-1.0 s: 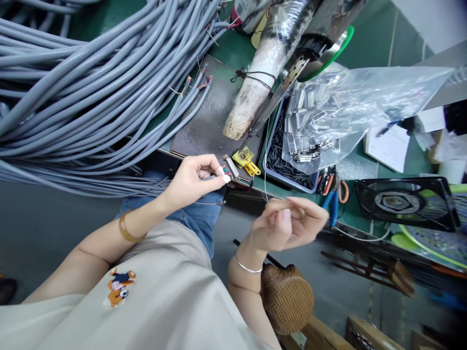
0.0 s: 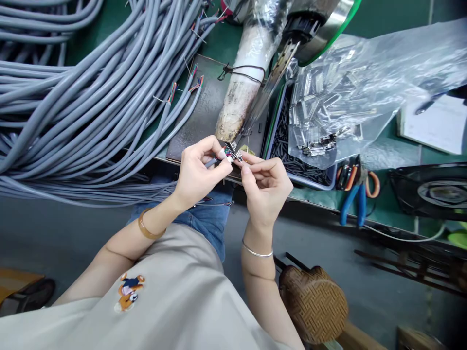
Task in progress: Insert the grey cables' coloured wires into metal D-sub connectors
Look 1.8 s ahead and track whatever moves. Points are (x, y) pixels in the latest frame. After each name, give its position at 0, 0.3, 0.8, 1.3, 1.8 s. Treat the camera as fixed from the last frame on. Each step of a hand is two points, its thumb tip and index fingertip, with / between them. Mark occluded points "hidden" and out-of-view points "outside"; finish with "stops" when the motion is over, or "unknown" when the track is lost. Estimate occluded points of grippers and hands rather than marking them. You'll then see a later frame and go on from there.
right hand: (241, 166)/(246, 172) (241, 163)/(246, 168) (240, 161)/(243, 167) (239, 158)/(235, 161) (239, 165)/(241, 170)

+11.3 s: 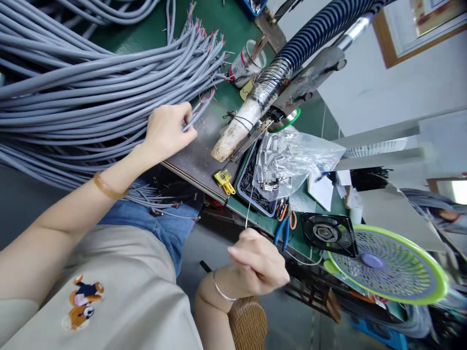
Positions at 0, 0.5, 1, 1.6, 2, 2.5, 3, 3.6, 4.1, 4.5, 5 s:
grey cable with coloured wire ends: (191, 122) (214, 204) (190, 219) (185, 211) (195, 240) (206, 219) (210, 199) (204, 198) (204, 191) (205, 193) (204, 195)
grey cable with coloured wire ends: hidden hidden (156, 188) (158, 187) (167, 111) (190, 119) (196, 115) stops
thin silver solder wire: (251, 194) (245, 182) (235, 194) (234, 189) (245, 199) (239, 191) (236, 181) hidden hidden hidden hidden
left hand: (189, 127)/(190, 124) (215, 212)/(212, 209) (161, 187)/(159, 188) (160, 191)/(156, 195) (172, 135)/(181, 130) (194, 147)/(197, 124) (223, 207)/(218, 208) (209, 202)/(211, 205) (214, 196)/(207, 198) (215, 201)/(209, 198) (210, 201)/(210, 197)
right hand: (244, 252)/(229, 246) (253, 209)/(243, 205) (219, 216)/(214, 217) (210, 210)/(205, 215) (236, 262)/(230, 254) (250, 218)/(241, 219) (237, 197)/(228, 199) (214, 200)/(211, 202) (226, 196)/(220, 193) (218, 193)/(215, 195) (215, 194)/(214, 196)

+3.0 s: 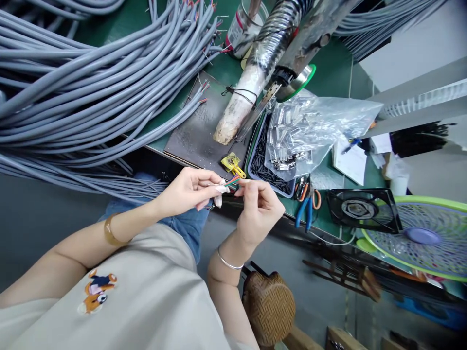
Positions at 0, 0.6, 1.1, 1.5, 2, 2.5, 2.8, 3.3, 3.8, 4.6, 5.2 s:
grey cable with coloured wire ends: (217, 186) (212, 186) (211, 178) (212, 181) (212, 183) (211, 184) (214, 181) (216, 185) (208, 183) stops
thin silver solder wire: (248, 165) hidden hidden hidden hidden (236, 164) (227, 165) (238, 161) (234, 159) stops
left hand: (231, 192)/(227, 194) (218, 189)/(220, 193) (220, 182)/(214, 185) (223, 188)/(216, 185) (218, 188)/(218, 184) (218, 188)/(220, 187) (224, 186)/(216, 183) (226, 190)/(215, 188) (216, 184)/(208, 195) stops
right hand: (245, 181)/(236, 184) (223, 187)/(219, 189) (235, 181)/(229, 179) (225, 179)/(223, 182) (223, 180)/(223, 183) (221, 181)/(221, 186) (218, 192)/(213, 194) (255, 189)/(245, 187) (221, 183)/(219, 185) (215, 183)/(215, 184) (215, 181)/(215, 184)

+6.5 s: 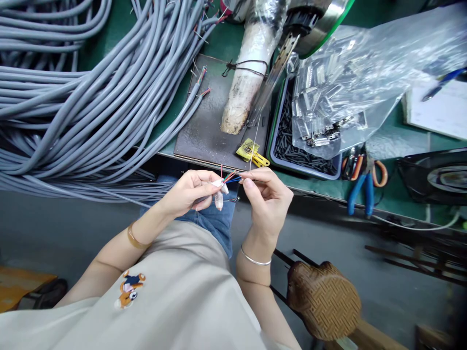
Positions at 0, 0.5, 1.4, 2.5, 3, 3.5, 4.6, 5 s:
grey cable with coloured wire ends: (220, 183) (218, 181) (221, 185) (217, 178) (218, 180) (211, 187) (206, 176) (220, 180)
metal D-sub connector: hidden hidden hidden hidden hidden hidden (335, 131) (275, 197)
thin silver solder wire: (255, 144) (254, 145) (255, 144) (257, 152) (257, 150) hidden hidden (287, 144)
left hand: (228, 185)/(224, 193) (228, 184)/(221, 191) (236, 197)/(223, 193) (234, 184)/(218, 186) (233, 185)/(220, 187) (224, 192)/(218, 194) (219, 181)/(206, 180) (232, 186)/(221, 186)
right hand: (243, 178)/(240, 176) (233, 183)/(235, 188) (232, 181)/(233, 182) (229, 187)/(227, 189) (230, 184)/(231, 182) unknown

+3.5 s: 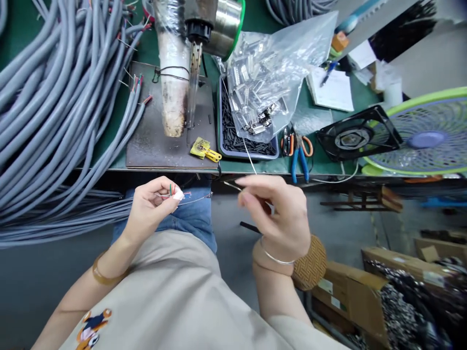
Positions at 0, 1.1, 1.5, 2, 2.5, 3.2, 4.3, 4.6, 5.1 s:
grey cable with coloured wire ends: (169, 193) (160, 183) (175, 184) (176, 184) (172, 189) (175, 163) (174, 151) stops
metal D-sub connector: hidden (265, 121) (224, 189) (193, 181) (188, 183) (194, 162) (194, 152) stops
thin silver solder wire: hidden hidden (222, 140) (204, 147) (204, 147) (200, 139) (198, 133) stops
left hand: (183, 194)/(178, 198) (174, 186)/(163, 188) (186, 187)/(178, 190) (187, 188)/(183, 190) (183, 195)/(180, 195) (189, 164)/(178, 171) (188, 153)/(176, 160) stops

